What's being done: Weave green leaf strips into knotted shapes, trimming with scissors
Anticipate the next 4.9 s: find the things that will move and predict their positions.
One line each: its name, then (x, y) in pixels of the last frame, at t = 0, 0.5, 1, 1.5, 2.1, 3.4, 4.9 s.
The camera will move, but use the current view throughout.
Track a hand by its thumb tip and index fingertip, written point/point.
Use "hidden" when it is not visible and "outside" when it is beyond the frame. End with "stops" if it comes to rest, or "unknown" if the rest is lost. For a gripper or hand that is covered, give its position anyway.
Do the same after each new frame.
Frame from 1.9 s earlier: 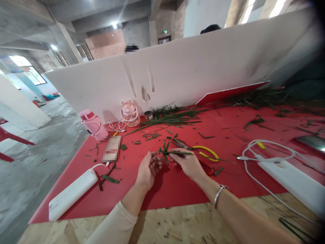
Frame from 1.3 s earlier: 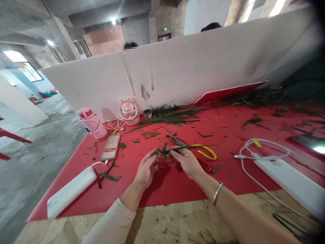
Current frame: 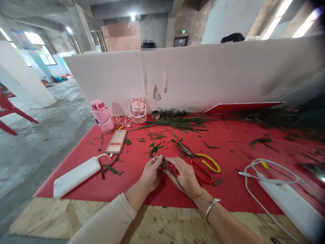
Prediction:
woven green leaf knot with stem: (156, 150) (158, 145) (157, 141) (156, 139) (158, 139) (173, 147) (165, 145)
left hand: (162, 156)/(163, 160) (167, 157)/(167, 157) (166, 154)/(166, 158) (164, 152)/(166, 155) (162, 154)/(162, 157) (169, 161)/(173, 169) (160, 152)/(159, 150)
right hand: (167, 169)/(164, 162) (170, 165)/(173, 174) (163, 171)/(170, 174) (168, 162)/(166, 166) (165, 167)/(164, 168) (171, 157)/(167, 158) (186, 150)/(184, 146)

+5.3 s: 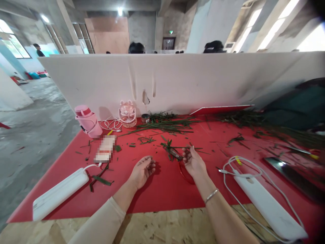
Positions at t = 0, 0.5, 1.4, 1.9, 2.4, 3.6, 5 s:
woven green leaf knot with stem: (169, 148) (171, 140) (138, 107) (148, 113) (143, 115) hidden hidden
scissors with yellow and red handles: (180, 159) (180, 159) (180, 159) (180, 159) (180, 159) (202, 161) hidden
right hand: (190, 145)/(187, 146) (191, 130)/(191, 132) (157, 94)/(156, 97) (161, 110)/(160, 111) unknown

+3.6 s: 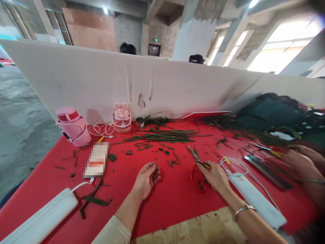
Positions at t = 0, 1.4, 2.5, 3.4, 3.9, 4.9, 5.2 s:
long green leaf strip: hidden hidden hidden hidden (156, 118) (160, 180) (165, 184)
left hand: (156, 166)/(155, 165) (155, 165)/(155, 165) (155, 165)/(155, 165) (155, 164)/(155, 164) (155, 164)/(154, 165) (164, 172)/(164, 177) (167, 176)/(161, 178)
right hand: (198, 164)/(201, 166) (142, 128)/(141, 128) (156, 134)/(153, 133) (141, 135)/(141, 135) (146, 109)/(146, 108) (164, 166)/(162, 168) (162, 170)/(163, 174)

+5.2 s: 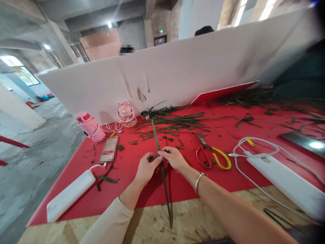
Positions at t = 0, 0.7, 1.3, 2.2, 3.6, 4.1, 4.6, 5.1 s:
long green leaf strip: (162, 165) (161, 166) (156, 162) (167, 161) (154, 159) (153, 159) (158, 152) (161, 161)
left hand: (162, 157)/(159, 160) (161, 159)/(161, 152) (156, 153)/(159, 156) (167, 168)/(171, 169) (152, 152)/(150, 149) (148, 150)/(147, 148) (148, 156)/(150, 146) (154, 158)/(160, 157)
right hand: (158, 152)/(161, 156) (157, 156)/(156, 158) (157, 156)/(158, 158) (166, 146)/(168, 151) (155, 160)/(156, 161) (155, 164)/(155, 166) (161, 158)/(164, 150) (160, 161)/(162, 152)

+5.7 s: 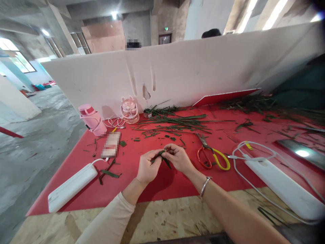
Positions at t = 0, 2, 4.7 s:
long green leaf strip: (161, 155) (162, 146) (163, 148)
left hand: (162, 157)/(165, 151) (163, 151)/(164, 155) (159, 148)/(162, 154)
right hand: (161, 154)/(163, 151) (170, 142)/(172, 148) unknown

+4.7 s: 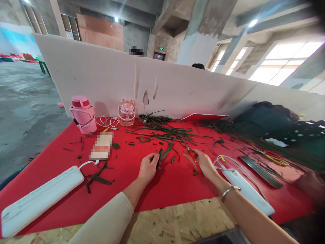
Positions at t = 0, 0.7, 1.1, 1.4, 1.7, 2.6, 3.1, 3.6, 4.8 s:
long green leaf strip: (163, 154) (169, 144) (172, 147) (164, 146) (163, 144) (154, 149) (158, 153) (159, 155) (157, 153)
left hand: (160, 154)/(160, 160) (162, 158)/(161, 158) (167, 161)/(164, 162) (161, 157)/(156, 153) (161, 157)/(154, 151) (157, 153)/(153, 158) (162, 158)/(158, 161) (162, 160)/(159, 164) (163, 161)/(163, 160)

